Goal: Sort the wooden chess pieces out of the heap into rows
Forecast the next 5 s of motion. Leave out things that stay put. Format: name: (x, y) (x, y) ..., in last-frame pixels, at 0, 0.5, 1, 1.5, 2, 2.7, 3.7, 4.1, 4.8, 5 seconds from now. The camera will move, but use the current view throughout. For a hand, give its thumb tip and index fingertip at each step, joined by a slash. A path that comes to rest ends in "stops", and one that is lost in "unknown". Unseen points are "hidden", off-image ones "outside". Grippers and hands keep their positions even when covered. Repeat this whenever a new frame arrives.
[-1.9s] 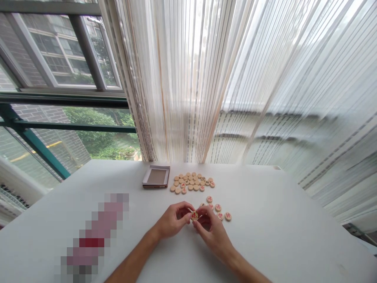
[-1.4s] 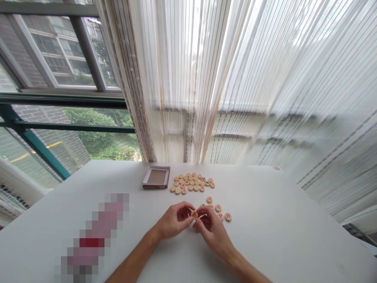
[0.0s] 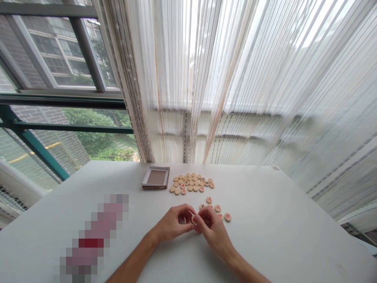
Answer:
round wooden chess piece with red character: (194, 219) (195, 215) (197, 215) (215, 203) (226, 229) (222, 229) stops
round wooden chess piece with red character: (210, 180) (210, 180) (210, 180) (210, 180) (210, 180) (210, 180) (210, 180) (215, 181) (193, 206) (193, 208)
left hand: (198, 226)/(197, 218) (196, 221)/(197, 212) (196, 218)/(198, 212) (194, 216)/(195, 213) (193, 215)/(195, 213) (193, 217)/(195, 214) (193, 212)/(194, 212) (193, 212)/(194, 212) (192, 209)/(194, 209) (190, 206)/(190, 206)
right hand: (197, 216)/(198, 219) (199, 214)/(198, 213) (198, 217)/(196, 210) (218, 202)/(217, 201) (228, 228)/(231, 231) (227, 224)/(235, 227) (220, 189)/(211, 181) (221, 185)/(212, 179) (199, 205)/(195, 200) (198, 206)/(195, 203)

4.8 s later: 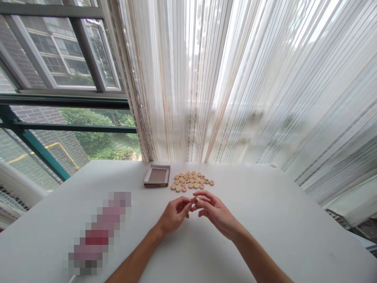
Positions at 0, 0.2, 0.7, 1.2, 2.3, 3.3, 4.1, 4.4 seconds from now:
round wooden chess piece with red character: (194, 200) (194, 202) (195, 205) (195, 207) (192, 223) (193, 243) (195, 242) (196, 242)
left hand: (193, 204)/(194, 204) (191, 202)/(191, 202) (195, 210)/(193, 208) (197, 211)/(196, 205) (196, 227)/(194, 218) (193, 248)/(196, 239) (196, 251)/(198, 245) (194, 246)/(196, 240)
right hand: (199, 199)/(195, 196) (198, 201)/(195, 199) (190, 217)/(188, 212) (199, 206)/(197, 204) (195, 223)/(192, 216) (194, 246)/(194, 240) (197, 243)/(196, 247) (200, 241)/(196, 239)

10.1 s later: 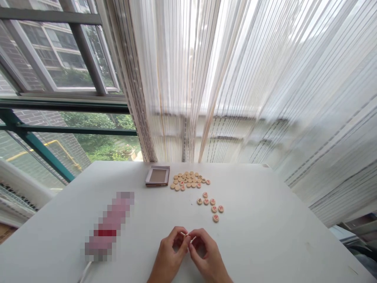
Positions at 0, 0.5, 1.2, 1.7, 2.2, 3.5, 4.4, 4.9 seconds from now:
round wooden chess piece with red character: (188, 237) (188, 237) (190, 236) (200, 226) (209, 218) stops
left hand: (190, 236)/(189, 237) (185, 235)/(190, 233) (191, 241)/(192, 232) (193, 244)/(195, 234) (192, 243)/(194, 239) (192, 245)/(194, 242) (193, 213)/(195, 212) (183, 183)/(183, 181)
right hand: (189, 242)/(188, 240) (189, 242)/(188, 237) (193, 237)/(191, 235) (194, 234)/(196, 236) (213, 218)/(211, 214) (212, 212)/(208, 212) (219, 230)/(208, 218) (221, 227)/(212, 222)

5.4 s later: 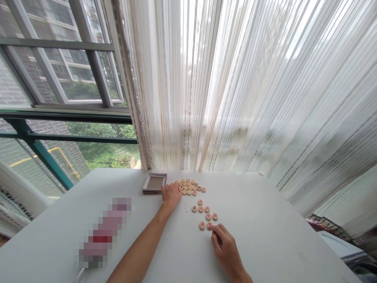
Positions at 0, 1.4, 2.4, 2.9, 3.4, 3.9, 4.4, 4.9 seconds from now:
round wooden chess piece with red character: hidden (188, 239) (186, 242) (187, 242) (187, 244) (188, 246) (187, 251) (187, 246)
left hand: (180, 189)/(179, 189) (190, 246)/(193, 239) (187, 249)/(189, 238) (187, 247)/(188, 240) (186, 247)/(189, 239) (189, 251)/(190, 243) (189, 256)/(191, 250) (189, 250)/(189, 243)
right hand: (214, 231)/(207, 229) (194, 239)/(194, 240) (190, 246)/(188, 243) (190, 246)/(188, 244) (191, 246)/(189, 244) (189, 247)/(190, 249) (190, 246)/(191, 253) (191, 246)/(189, 246)

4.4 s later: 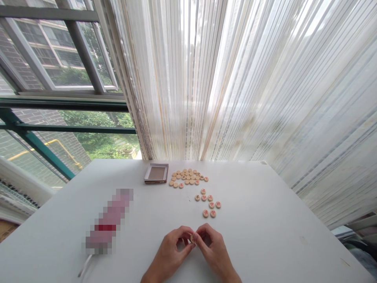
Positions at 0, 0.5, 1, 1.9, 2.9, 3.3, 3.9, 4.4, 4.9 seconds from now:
left hand: (194, 242)/(195, 237) (194, 238)/(194, 230) (191, 235)/(193, 230) (192, 233)/(191, 235) (192, 236)/(193, 229) (193, 238)/(195, 232) (194, 240)/(195, 234) (193, 238)/(194, 230) (192, 235)/(193, 230)
right hand: (195, 234)/(196, 239) (196, 234)/(194, 234) (196, 235)/(193, 234) (193, 242)/(192, 239) (196, 235)/(193, 231) (195, 235)/(194, 236) (196, 234)/(195, 238) (196, 238)/(194, 235) (195, 239)/(193, 234)

